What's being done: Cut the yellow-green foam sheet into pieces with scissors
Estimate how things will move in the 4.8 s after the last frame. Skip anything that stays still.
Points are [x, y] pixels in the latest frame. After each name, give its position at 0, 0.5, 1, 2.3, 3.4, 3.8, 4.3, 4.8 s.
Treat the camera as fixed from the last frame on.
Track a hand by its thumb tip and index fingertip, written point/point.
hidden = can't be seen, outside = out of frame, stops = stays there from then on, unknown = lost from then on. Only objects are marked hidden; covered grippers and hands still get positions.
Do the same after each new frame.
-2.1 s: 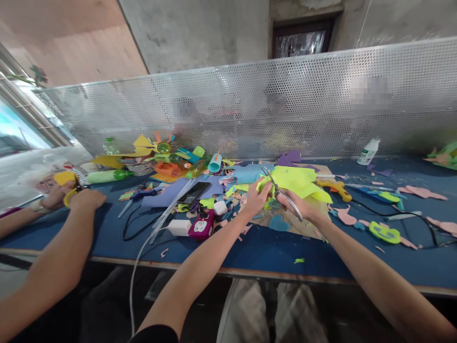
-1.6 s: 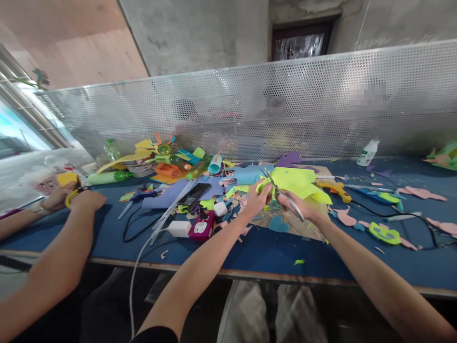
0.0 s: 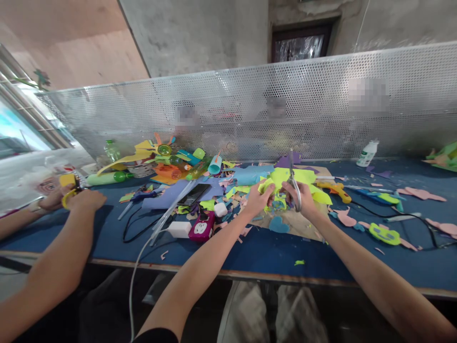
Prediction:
silver metal scissors: [293, 181] [299, 178] [302, 176] [276, 191] stops
small yellow-green foam piece: [273, 182] [273, 184] [271, 181] [262, 177] stops
left hand: [277, 184]/[273, 194] [280, 190]/[274, 193] [278, 187]/[263, 200] [270, 181]/[261, 194] [271, 181]/[260, 194] [270, 182]/[263, 194] [266, 178]/[266, 190] [264, 177]/[263, 186]
right hand: [283, 184]/[284, 192] [282, 189]/[290, 185] [280, 188]/[289, 187] [274, 198]/[281, 203] stops

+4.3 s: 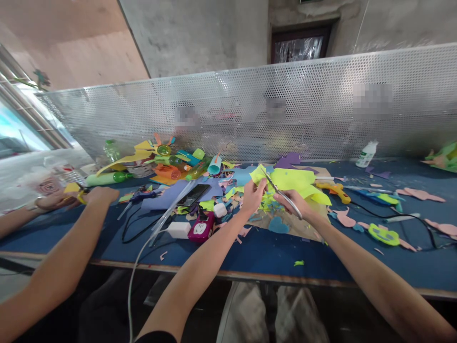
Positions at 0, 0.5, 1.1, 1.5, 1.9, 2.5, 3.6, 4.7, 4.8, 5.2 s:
silver metal scissors: [276, 191] [277, 191] [277, 191] [276, 191] [276, 191] [277, 190] [297, 175] [295, 177] stops
small yellow-green foam piece: [258, 175] [260, 176] [263, 179] [264, 180] [264, 180] [266, 182] [274, 186] stops
left hand: [266, 179]/[266, 191] [263, 178]/[263, 186] [267, 180]/[262, 189] [270, 183]/[264, 191] [268, 181]/[261, 192] [270, 184]/[261, 194] [282, 191]/[273, 195] [278, 186]/[265, 194] [278, 185]/[267, 194] [275, 184]/[272, 196]
right hand: [273, 197]/[285, 206] [273, 198]/[284, 204] [275, 197]/[285, 208] [275, 197]/[283, 206] [275, 197]/[282, 205] [275, 195]/[284, 205] [282, 186]/[284, 186] [282, 186]/[289, 182] stops

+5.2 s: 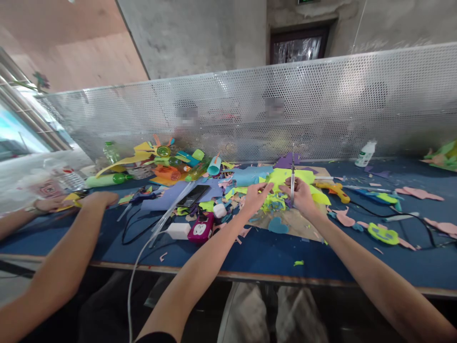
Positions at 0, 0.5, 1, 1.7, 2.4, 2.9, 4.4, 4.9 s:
silver metal scissors: [293, 176] [293, 177] [284, 184] [279, 188] [275, 193] stops
small yellow-green foam piece: [273, 184] [273, 182] [270, 184] [263, 190] [264, 190] [265, 191] [266, 189] [267, 187]
left hand: [274, 184]/[271, 196] [275, 186]/[270, 197] [265, 180]/[261, 190] [260, 180]/[254, 190] [262, 181]/[255, 191] [264, 181]/[258, 192] [266, 181]/[261, 192] [267, 182]/[262, 193]
right hand: [280, 188]/[286, 182] [279, 189]/[285, 185] [277, 191]/[280, 193] unknown

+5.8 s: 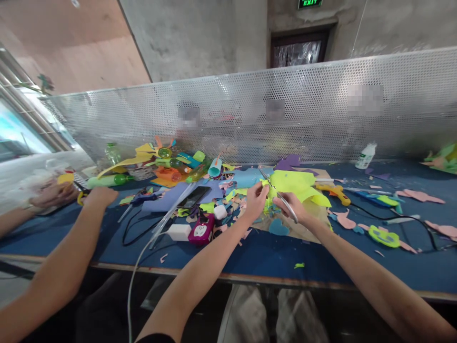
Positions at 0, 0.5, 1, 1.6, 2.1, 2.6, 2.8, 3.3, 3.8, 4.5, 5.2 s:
silver metal scissors: [276, 192] [276, 192] [276, 192] [275, 192] [275, 192] [276, 192] [283, 184] [305, 175] [302, 176] [288, 188] [275, 193]
small yellow-green foam piece: [268, 189] [269, 188] [269, 189] [269, 189] [268, 189] [269, 190] [269, 186] [265, 184] [269, 190] [263, 180] [260, 179]
left hand: [269, 185]/[263, 196] [269, 186]/[264, 196] [271, 187]/[265, 197] [270, 186]/[264, 197] [270, 186]/[263, 196] [271, 187]/[264, 197] [269, 185]/[263, 196] [271, 185]/[266, 195] [281, 193]/[276, 199] [267, 182]/[263, 193] [266, 181]/[263, 188]
right hand: [271, 201]/[282, 206] [273, 201]/[273, 203] [274, 203]/[273, 202] [274, 199]/[280, 209] [274, 202]/[272, 200] [275, 200]/[276, 206] [281, 189]/[283, 203] [284, 185]/[287, 186] [282, 191]/[288, 187] [282, 191]/[281, 193] [276, 203]/[278, 206]

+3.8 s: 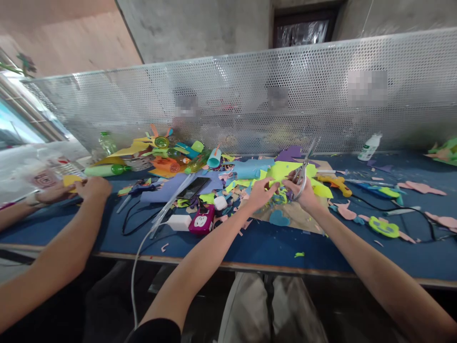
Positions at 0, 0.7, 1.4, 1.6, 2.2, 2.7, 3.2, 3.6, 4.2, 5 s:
silver metal scissors: [304, 167] [290, 179] [276, 184] stops
small yellow-green foam piece: [270, 181] [264, 171] [261, 170] [263, 170] [264, 171] [262, 170] [263, 171] [265, 172] [265, 171] hidden
left hand: [282, 184]/[277, 190] [269, 172]/[264, 184] [267, 172]/[264, 179] [270, 173]/[266, 180] [270, 174]/[266, 181] [269, 173]/[265, 179] [269, 174]/[266, 180] [272, 175]/[268, 181] [270, 174]/[265, 182] unknown
right hand: [283, 181]/[289, 178] [284, 182]/[283, 184] [277, 194]/[278, 197] [280, 193]/[279, 198] [280, 193]/[283, 200] [283, 193]/[282, 200] [280, 195]/[282, 199] [282, 195]/[281, 198] [282, 195]/[280, 198] [279, 194]/[284, 196]

